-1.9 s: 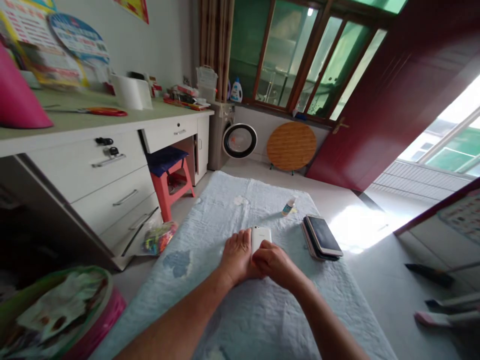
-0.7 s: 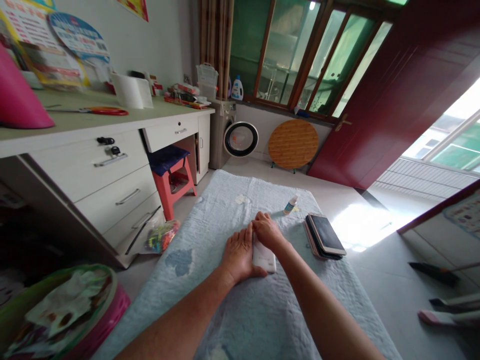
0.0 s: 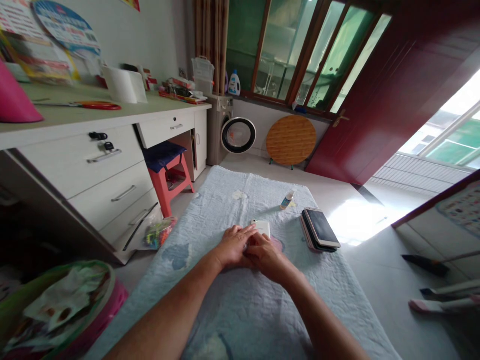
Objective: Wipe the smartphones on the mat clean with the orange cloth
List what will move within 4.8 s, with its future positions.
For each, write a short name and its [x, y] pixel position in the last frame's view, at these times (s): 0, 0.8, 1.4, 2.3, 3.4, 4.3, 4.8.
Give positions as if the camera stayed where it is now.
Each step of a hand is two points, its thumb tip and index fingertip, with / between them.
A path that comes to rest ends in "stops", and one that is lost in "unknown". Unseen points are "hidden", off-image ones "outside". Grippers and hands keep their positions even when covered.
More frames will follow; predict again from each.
left hand: [252, 268]/[259, 231] [245, 256]/[259, 239] [255, 256]/[260, 237] [252, 258]/[259, 236] [251, 263]/[258, 230] stops
right hand: [247, 257]/[246, 262] [262, 264]/[260, 270] [262, 264]/[258, 268] [255, 260]/[253, 262] [267, 254]/[264, 260] [272, 252]/[269, 253] [267, 253]/[268, 253]

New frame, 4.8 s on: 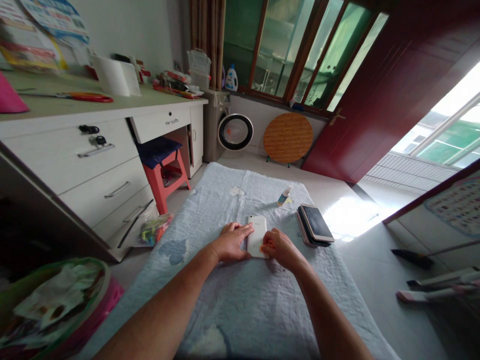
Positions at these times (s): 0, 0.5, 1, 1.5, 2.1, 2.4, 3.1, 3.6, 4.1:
white smartphone: [257, 236] [257, 236] [257, 236] [257, 241] [255, 242] [255, 246] [256, 245] [258, 243] [259, 242]
left hand: [248, 259]/[255, 230] [248, 260]/[255, 230] [249, 260]/[255, 230] [252, 261]/[258, 229] [249, 259]/[250, 214] [250, 260]/[249, 215] [250, 259]/[249, 215] [252, 258]/[252, 220] [253, 257]/[257, 229]
right hand: [264, 248]/[265, 248] [266, 248]/[266, 248] [267, 248]/[265, 248] [258, 222]/[256, 224] [251, 217]/[247, 221] [247, 229]/[244, 234] [247, 227]/[244, 230] [247, 216]/[246, 222] [251, 214]/[249, 215]

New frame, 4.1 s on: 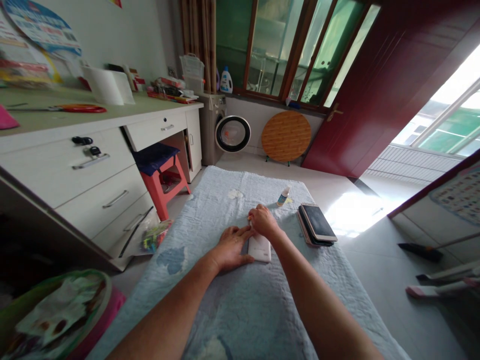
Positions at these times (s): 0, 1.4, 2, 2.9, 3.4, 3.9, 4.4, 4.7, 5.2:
white smartphone: [259, 245] [259, 239] [260, 239] [259, 238] [259, 240] [260, 239] [260, 237] [261, 234] [256, 240]
orange cloth: hidden [269, 245] [270, 252] [262, 258] [266, 244] [283, 238] [294, 245] stops
left hand: [254, 261]/[257, 232] [254, 261]/[255, 234] [254, 261]/[255, 233] [255, 262]/[255, 233] [253, 266]/[254, 233] [254, 264]/[254, 233] [256, 251]/[255, 240] [260, 256]/[259, 241] [254, 239]/[254, 223]
right hand: [251, 216]/[249, 218] [271, 242]/[270, 246] [272, 250]/[269, 251] [264, 255]/[262, 260] [270, 242]/[266, 245] [285, 241]/[281, 237] [266, 248]/[264, 242] [268, 247]/[267, 233] [268, 247]/[258, 234]

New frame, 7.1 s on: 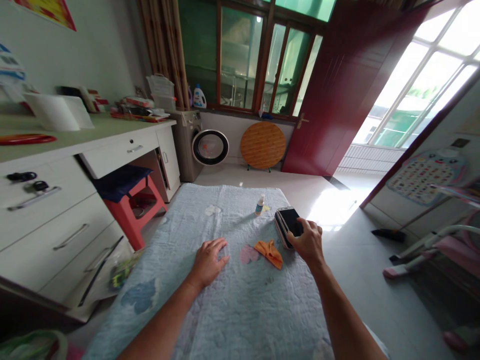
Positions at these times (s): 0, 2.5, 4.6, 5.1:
white smartphone: [292, 223] [301, 224] [182, 235] [178, 235]
stack of smartphones: [287, 230] [299, 227] [174, 243] [171, 243]
left hand: [225, 256]/[228, 244] [304, 218]/[291, 217] [179, 226]/[185, 224] [175, 226]/[183, 224]
right hand: [291, 230]/[297, 219] [301, 219]/[298, 222] [184, 237]/[185, 232] [181, 237]/[182, 231]

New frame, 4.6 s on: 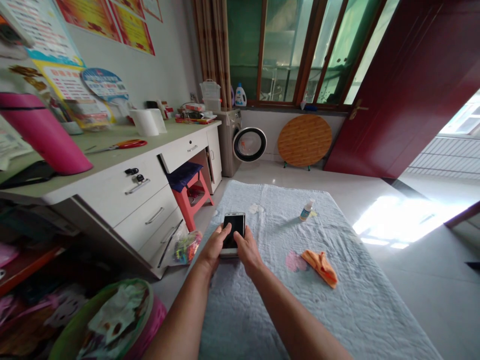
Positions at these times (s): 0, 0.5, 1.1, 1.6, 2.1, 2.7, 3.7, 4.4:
left hand: [232, 223]/[236, 220] [229, 223]/[234, 221] [224, 223]/[229, 220] [213, 222]/[223, 219] [228, 228]/[227, 218] [228, 229]/[226, 218] [226, 227]/[224, 217] [238, 240]/[227, 221]
right hand: [235, 233]/[234, 228] [233, 233]/[232, 226] [243, 240]/[246, 228] [262, 257]/[257, 253] stops

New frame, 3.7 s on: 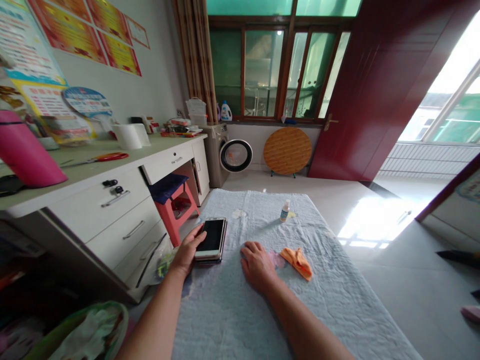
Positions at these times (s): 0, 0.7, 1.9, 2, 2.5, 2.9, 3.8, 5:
white smartphone: [210, 237] [213, 234] [255, 252] [257, 254] [259, 260] [256, 260] [256, 260] [263, 263]
orange cloth: [297, 262] [297, 262] [297, 262] [297, 262] [283, 249] [278, 250] [278, 250] [282, 243]
left hand: [206, 231]/[205, 223] [218, 243]/[207, 225] [255, 264]/[252, 237] [258, 266]/[254, 242] [261, 265]/[254, 250] [224, 250]/[201, 226] [228, 245]/[208, 226] [264, 293]/[260, 257]
right hand: [243, 260]/[239, 256] [243, 260]/[239, 256] [289, 245]/[285, 235] [294, 255]/[290, 239] [287, 255]/[280, 250] [283, 255]/[277, 250] [282, 255]/[278, 250] [282, 246]/[281, 241]

